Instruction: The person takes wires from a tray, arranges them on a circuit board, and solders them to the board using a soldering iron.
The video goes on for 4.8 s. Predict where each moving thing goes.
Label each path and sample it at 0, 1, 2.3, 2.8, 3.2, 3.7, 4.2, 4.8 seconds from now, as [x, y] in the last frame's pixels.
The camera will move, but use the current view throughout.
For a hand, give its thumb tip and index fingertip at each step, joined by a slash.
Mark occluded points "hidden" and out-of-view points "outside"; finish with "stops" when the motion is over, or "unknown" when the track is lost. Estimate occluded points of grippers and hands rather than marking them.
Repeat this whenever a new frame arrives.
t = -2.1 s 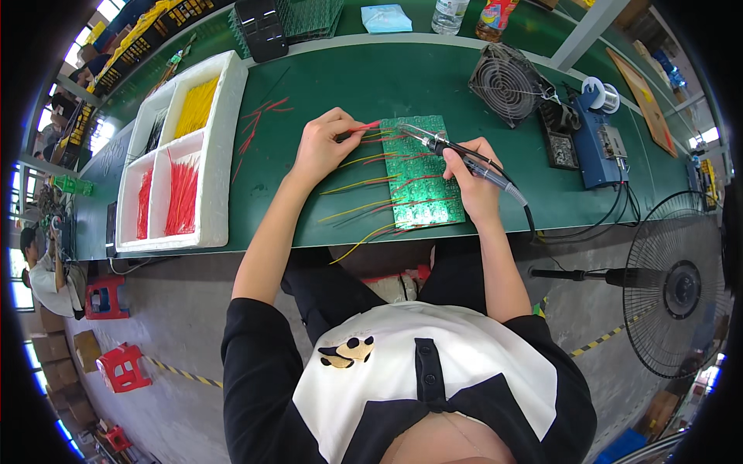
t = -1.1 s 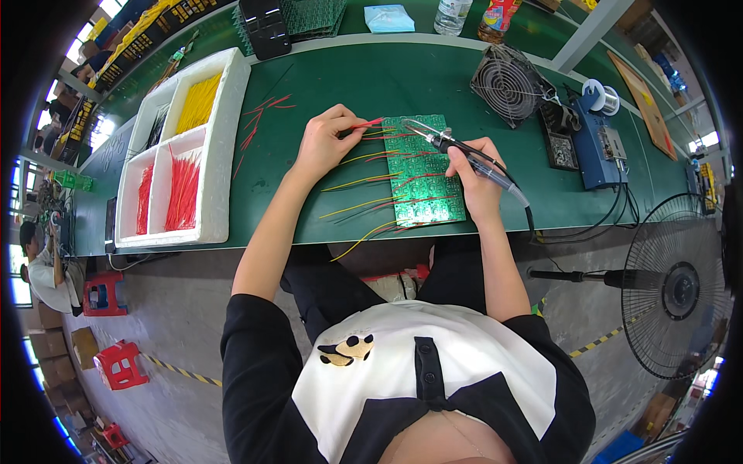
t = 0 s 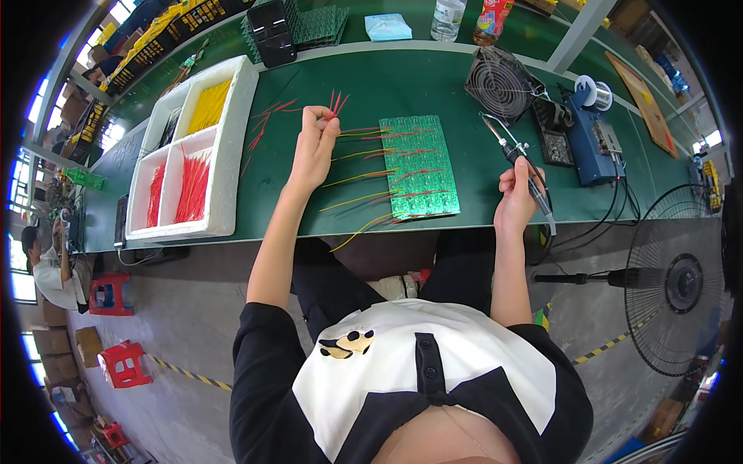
soldering iron: [521, 166] [486, 168] [476, 167] [463, 178] [460, 178] [492, 169] [520, 172] [517, 173]
bunch of red wires: [333, 110] [362, 143] [365, 147] [366, 146] [366, 146] [367, 145] [330, 124] [362, 158]
left hand: [336, 120]/[331, 122] [365, 148]/[365, 143] [368, 152]/[365, 147] [368, 149]/[367, 145] [368, 151]/[366, 146] [369, 151]/[367, 146] [329, 132]/[327, 131] [354, 162]/[353, 161]
right hand: [522, 159]/[519, 166] [478, 164]/[483, 166] [470, 163]/[476, 167] [447, 174]/[457, 171] [445, 173]/[454, 173] [481, 168]/[489, 167] [511, 165]/[515, 168] [510, 169]/[512, 170]

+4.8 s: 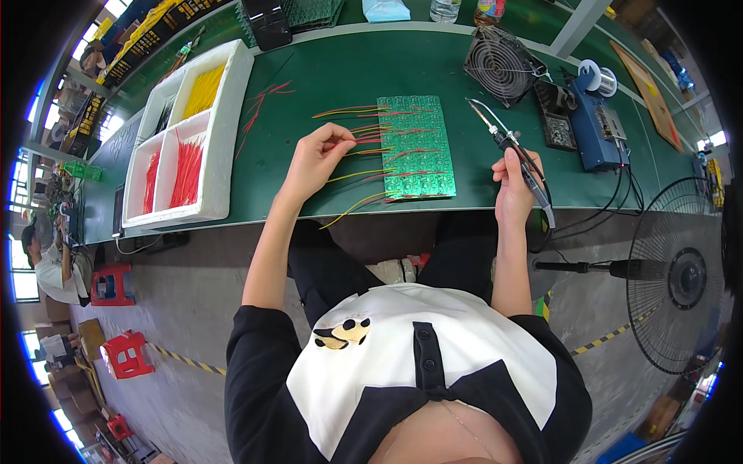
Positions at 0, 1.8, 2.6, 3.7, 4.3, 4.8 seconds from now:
soldering iron: [518, 154] [468, 172] [492, 167] [494, 188] [471, 191] [468, 193]
bunch of red wires: [358, 138] hidden [359, 135] [364, 165] stops
right hand: [510, 150]/[512, 151] [458, 170]/[463, 170] [484, 165]/[487, 166] [486, 188]/[491, 183] [456, 191]/[464, 186] [457, 194]/[464, 191]

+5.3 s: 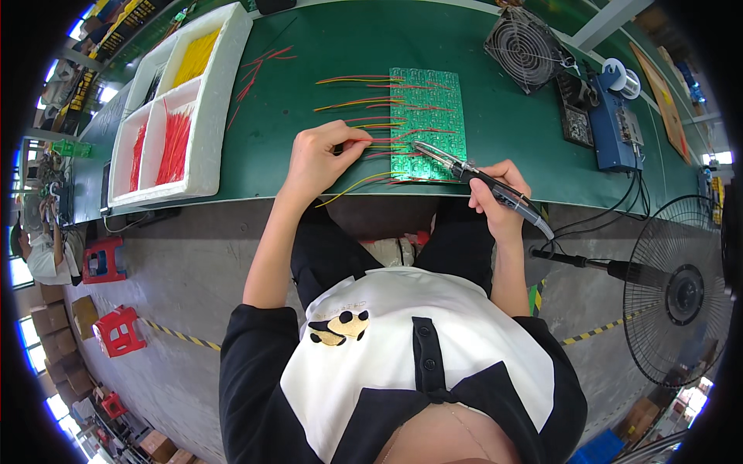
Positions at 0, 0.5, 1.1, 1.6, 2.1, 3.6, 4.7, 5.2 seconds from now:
soldering iron: [484, 181] [487, 181] [525, 177] [531, 167] [536, 167] [509, 183] [501, 184] [494, 183]
bunch of red wires: [371, 142] [372, 142] [373, 142] [374, 140] [360, 122] [396, 144] stops
left hand: [363, 144]/[366, 138] [363, 144]/[365, 140] [365, 144]/[367, 139] [366, 144]/[367, 138] [351, 130]/[354, 125] [385, 151]/[386, 147] stops
right hand: [473, 181]/[480, 176] [475, 181]/[483, 177] [520, 176]/[524, 176] [520, 169]/[528, 165] [531, 166]/[534, 167] [506, 179]/[508, 182] [491, 177]/[496, 180] [481, 179]/[488, 179]

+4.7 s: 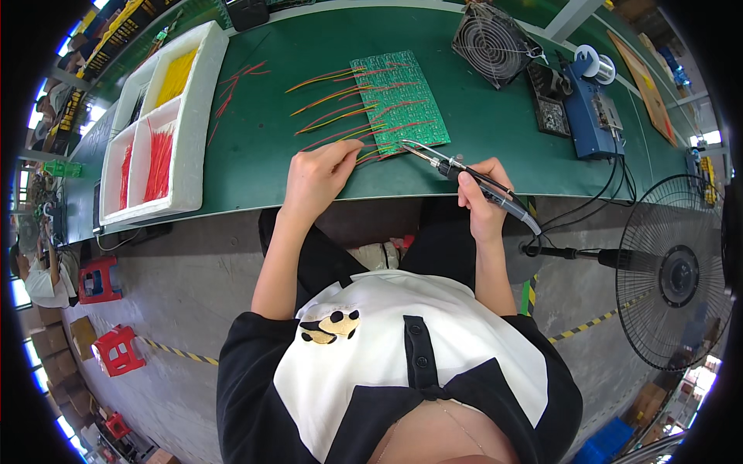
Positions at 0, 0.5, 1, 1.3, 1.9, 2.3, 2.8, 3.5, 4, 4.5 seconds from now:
soldering iron: [474, 180] [467, 180] [492, 172] [519, 163] [527, 159] [519, 162] [520, 159] [538, 165] [534, 151] [540, 154]
green circuit board: [401, 102] [401, 102] [401, 102] [401, 102] [401, 102] [401, 102] [401, 102] [392, 122] [381, 119] [381, 119]
bunch of black wires: [137, 106] [137, 106] [137, 106] [137, 106] [137, 106] [137, 106] [137, 106] [137, 106] [137, 106] [156, 90]
left hand: [356, 153]/[357, 147] [356, 154]/[358, 148] [356, 154]/[358, 148] [356, 153]/[357, 149] outside unknown
right hand: [462, 174]/[469, 177] [453, 177]/[461, 176] [490, 167]/[493, 171] [520, 158]/[520, 164] [525, 153]/[525, 159] [519, 154]/[518, 160] [522, 155]/[521, 160] [541, 160]/[539, 164] [537, 143]/[535, 149] [544, 147]/[538, 158]

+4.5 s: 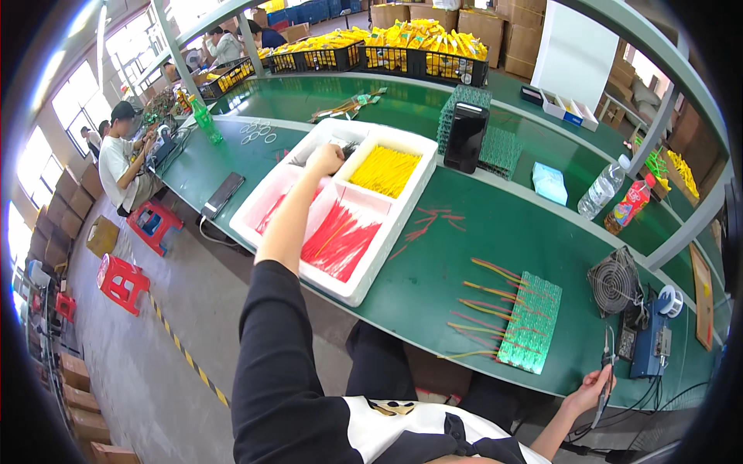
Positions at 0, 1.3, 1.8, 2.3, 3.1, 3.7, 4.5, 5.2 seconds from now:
bunch of black wires: [346, 150] [334, 136] [331, 135] [328, 135] [321, 133] [333, 144] [445, 147] [524, 270]
left hand: [346, 161]/[344, 158] [335, 135]/[336, 134] [333, 134]/[334, 134] [330, 132]/[331, 131] [325, 138]/[326, 136] [325, 145]/[321, 145] [441, 150]/[444, 146] [530, 273]/[531, 271]

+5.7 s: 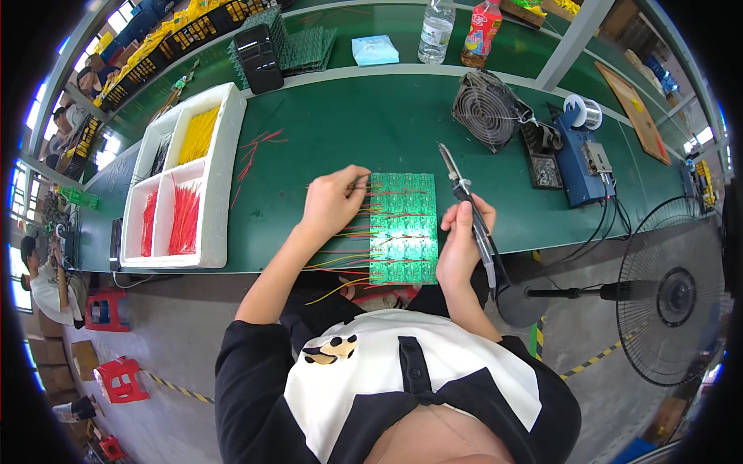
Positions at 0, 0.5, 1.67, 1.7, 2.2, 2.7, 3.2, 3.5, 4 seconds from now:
soldering iron: [470, 209] [465, 167] [452, 204] [452, 204] [451, 201] [447, 202] [445, 204] [443, 205] [463, 205]
green circuit board: [403, 229] [400, 206] stops
right hand: [466, 202]/[470, 197] [462, 161]/[464, 159] [439, 199]/[450, 203] [439, 200]/[450, 203] [435, 199]/[446, 199] [434, 199]/[445, 200] [430, 202]/[443, 200] [428, 202]/[441, 201] [449, 201]/[461, 204]

